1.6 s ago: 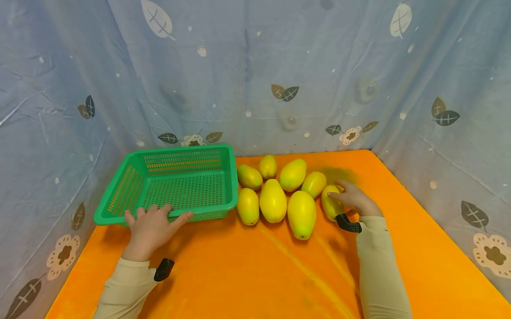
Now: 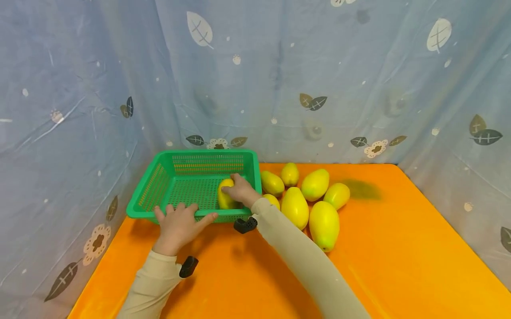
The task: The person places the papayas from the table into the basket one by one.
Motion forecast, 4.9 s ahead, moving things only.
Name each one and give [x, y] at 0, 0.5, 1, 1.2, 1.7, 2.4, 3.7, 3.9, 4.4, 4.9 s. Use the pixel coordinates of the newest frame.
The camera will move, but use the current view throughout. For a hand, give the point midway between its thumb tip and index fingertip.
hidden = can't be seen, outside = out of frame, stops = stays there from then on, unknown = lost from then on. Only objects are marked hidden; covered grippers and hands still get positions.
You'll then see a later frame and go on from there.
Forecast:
medium yellow papaya: [228, 194] [177, 204] stops
long yellow papaya: [324, 225] [324, 225] [324, 225] [324, 225] [324, 225] [330, 223] [196, 178] stops
right hand: [227, 181] [253, 157] [365, 165] [366, 177] [337, 196] [327, 202] [225, 182] [226, 179] [314, 149] [359, 172]

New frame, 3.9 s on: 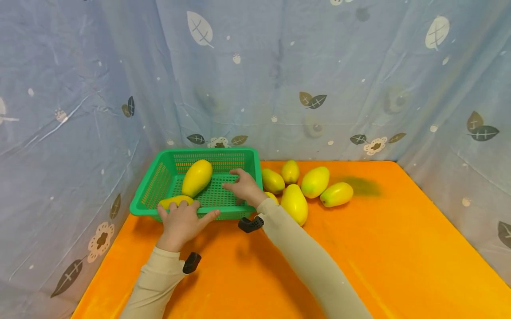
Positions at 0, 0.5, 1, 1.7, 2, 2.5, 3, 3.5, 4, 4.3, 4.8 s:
medium yellow papaya: [337, 194] [337, 194] [337, 194] [338, 194] [338, 194] [342, 184] [251, 164] [214, 195] stops
right hand: [226, 177] [314, 147] [358, 169] [351, 181] [344, 184] [350, 172] [254, 151] [224, 178] [253, 161] [314, 154] [337, 162]

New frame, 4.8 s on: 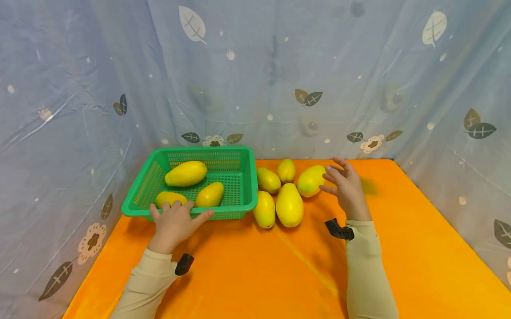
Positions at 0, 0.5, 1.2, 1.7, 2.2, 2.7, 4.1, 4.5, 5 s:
pear-shaped yellow papaya: [290, 206] [290, 206] [286, 205] [287, 204] [263, 155] [224, 188] [232, 193] stops
right hand: [333, 161] [326, 165] [291, 190] [291, 189] [270, 140] [224, 177] [325, 169] [320, 170] [280, 189]

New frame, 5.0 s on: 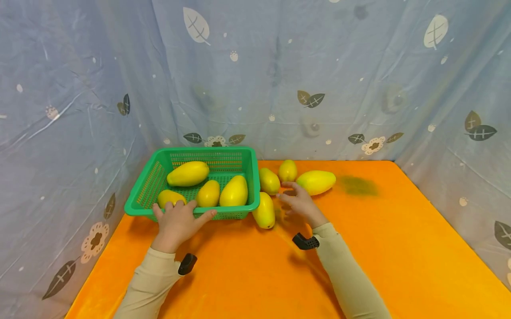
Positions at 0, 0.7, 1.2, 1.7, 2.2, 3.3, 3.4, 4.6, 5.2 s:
medium yellow papaya: [264, 210] [264, 210] [289, 181] [230, 175] [210, 190] [208, 196] stops
right hand: [281, 189] [266, 198] [293, 168] [232, 162] [211, 178] [300, 146] [318, 147] [342, 170] [324, 173]

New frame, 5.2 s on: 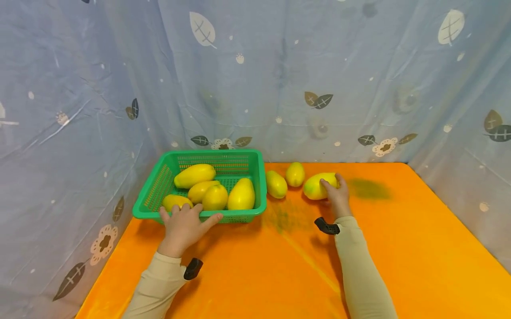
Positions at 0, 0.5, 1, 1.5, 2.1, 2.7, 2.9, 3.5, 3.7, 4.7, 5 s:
large yellow-green papaya: [322, 186] [322, 186] [328, 173] [264, 157] [226, 185] [226, 185] [230, 182] stops
right hand: [333, 176] [333, 178] [342, 165] [281, 146] [234, 173] [240, 171] [252, 166] [331, 155] [334, 159] [308, 163] [301, 165]

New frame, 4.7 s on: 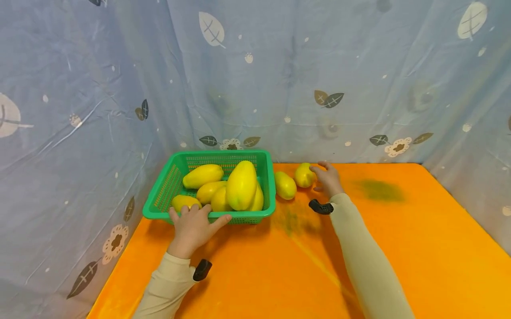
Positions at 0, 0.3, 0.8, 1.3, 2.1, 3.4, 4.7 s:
small yellow papaya: [305, 175] [305, 175] [305, 175] [306, 165] [265, 172] [257, 183] [257, 183]
right hand: [318, 164] [310, 165] [309, 167] [313, 157] [269, 163] [306, 160] [320, 166]

